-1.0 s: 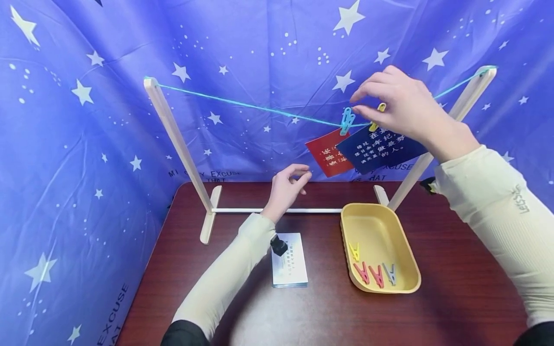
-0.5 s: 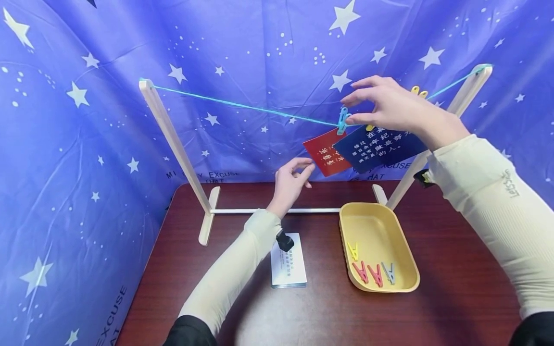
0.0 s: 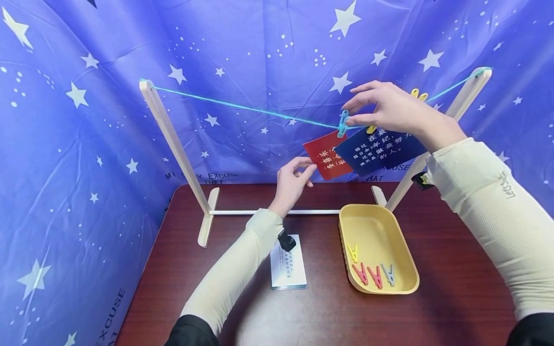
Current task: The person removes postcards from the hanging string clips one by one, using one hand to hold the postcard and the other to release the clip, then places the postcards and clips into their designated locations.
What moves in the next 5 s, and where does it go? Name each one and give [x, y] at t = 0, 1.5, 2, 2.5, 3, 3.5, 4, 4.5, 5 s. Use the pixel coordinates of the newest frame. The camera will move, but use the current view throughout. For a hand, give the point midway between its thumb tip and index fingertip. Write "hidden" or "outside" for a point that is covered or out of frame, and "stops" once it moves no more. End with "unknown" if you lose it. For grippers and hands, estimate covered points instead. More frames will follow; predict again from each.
red postcard: [329, 156] [328, 158] [327, 157] [325, 158] [319, 159] [314, 162] [307, 168] [306, 179] [308, 192]
light blue clothespin: [343, 123] [344, 126] [348, 118] [350, 113] [356, 115] [358, 135] [360, 159] [363, 172] [364, 182]
left hand: [323, 164] [324, 167] [322, 168] [319, 169] [315, 171] [307, 174] [299, 181] [298, 190] [301, 201]
right hand: [353, 115] [361, 118] [366, 113] [369, 108] [374, 109] [377, 132] [377, 157] [378, 170] [379, 180]

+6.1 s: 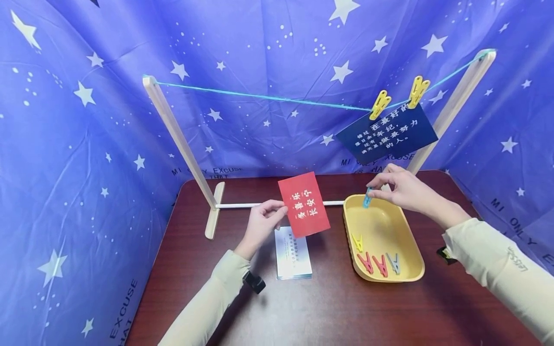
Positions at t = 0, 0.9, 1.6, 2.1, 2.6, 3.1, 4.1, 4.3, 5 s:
red postcard: [304, 205] [297, 219] [293, 231] [293, 242] [294, 243] [295, 245] [297, 250] stops
light blue clothespin: [368, 198] [369, 218] [369, 231] [369, 236] [369, 239] [372, 239] [373, 244] stops
left hand: [294, 209] [286, 221] [283, 232] [284, 243] [284, 245] [283, 244] [280, 247] [279, 245] [279, 242]
right hand: [377, 193] [376, 211] [374, 224] [374, 232] stops

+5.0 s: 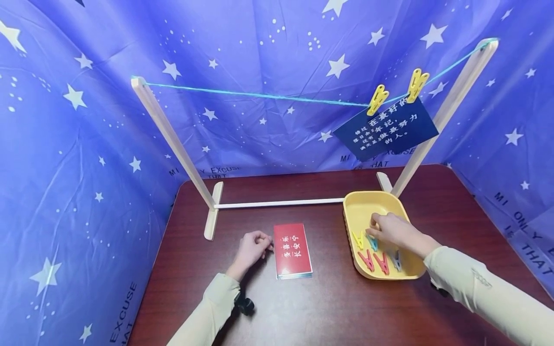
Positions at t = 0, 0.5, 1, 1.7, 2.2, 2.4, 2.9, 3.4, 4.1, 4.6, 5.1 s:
left hand: [278, 242] [283, 239] [294, 227] [309, 195] [323, 175] [329, 167] [344, 150] [352, 142] [352, 145] [350, 145] [347, 146]
right hand: [377, 231] [376, 228] [377, 205] [384, 170] [388, 126] [389, 110] [392, 87] [390, 92] [391, 95] [395, 95] [397, 92]

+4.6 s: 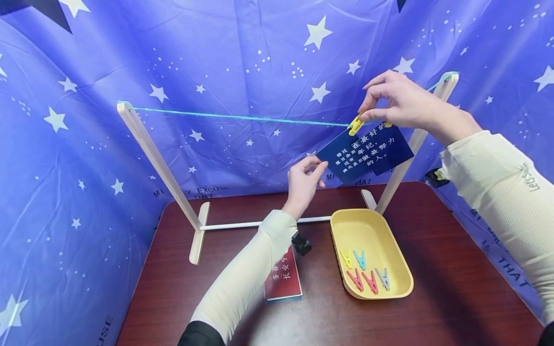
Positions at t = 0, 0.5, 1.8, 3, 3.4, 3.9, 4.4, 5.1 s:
blue postcard with small text: [345, 159] [342, 161] [333, 167] [331, 183] [328, 190] [324, 198] [324, 206] [317, 216]
yellow clothespin: [356, 125] [355, 122] [358, 110] [364, 161] [363, 174] [362, 182] [364, 194] [366, 211]
left hand: [334, 163] [331, 165] [322, 171] [318, 187] [316, 193] [311, 198] [311, 203] [303, 208]
right hand: [372, 117] [374, 115] [380, 105] [381, 157] [378, 168] [374, 178] [372, 189] [370, 206]

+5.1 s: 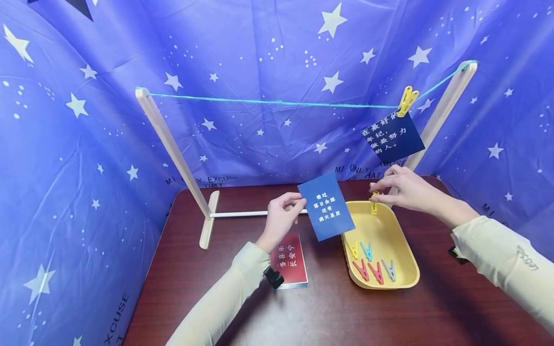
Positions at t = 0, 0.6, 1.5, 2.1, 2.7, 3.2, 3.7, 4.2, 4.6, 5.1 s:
blue postcard with small text: [326, 207] [312, 215] [297, 238] [289, 246] [289, 245] [291, 244] [297, 248] stops
yellow clothespin: [375, 203] [376, 219] [378, 233] [377, 238] [378, 240] [379, 247] [382, 248] stops
left hand: [313, 199] [299, 206] [282, 231] [278, 241] [278, 242] [277, 242] [275, 241] [271, 240] [272, 239] [281, 236]
right hand: [379, 198] [379, 213] [379, 227] [379, 232] [381, 235] [383, 240] [383, 241] [383, 241] [384, 236] [382, 233]

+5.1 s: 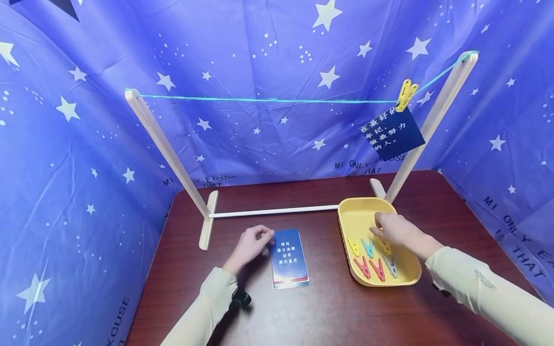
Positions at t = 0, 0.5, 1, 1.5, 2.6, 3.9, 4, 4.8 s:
left hand: [281, 235] [299, 219] [323, 196] [343, 172] [367, 142] [376, 138] stops
right hand: [383, 230] [384, 216] [390, 182] [405, 127] [413, 85] [417, 90] stops

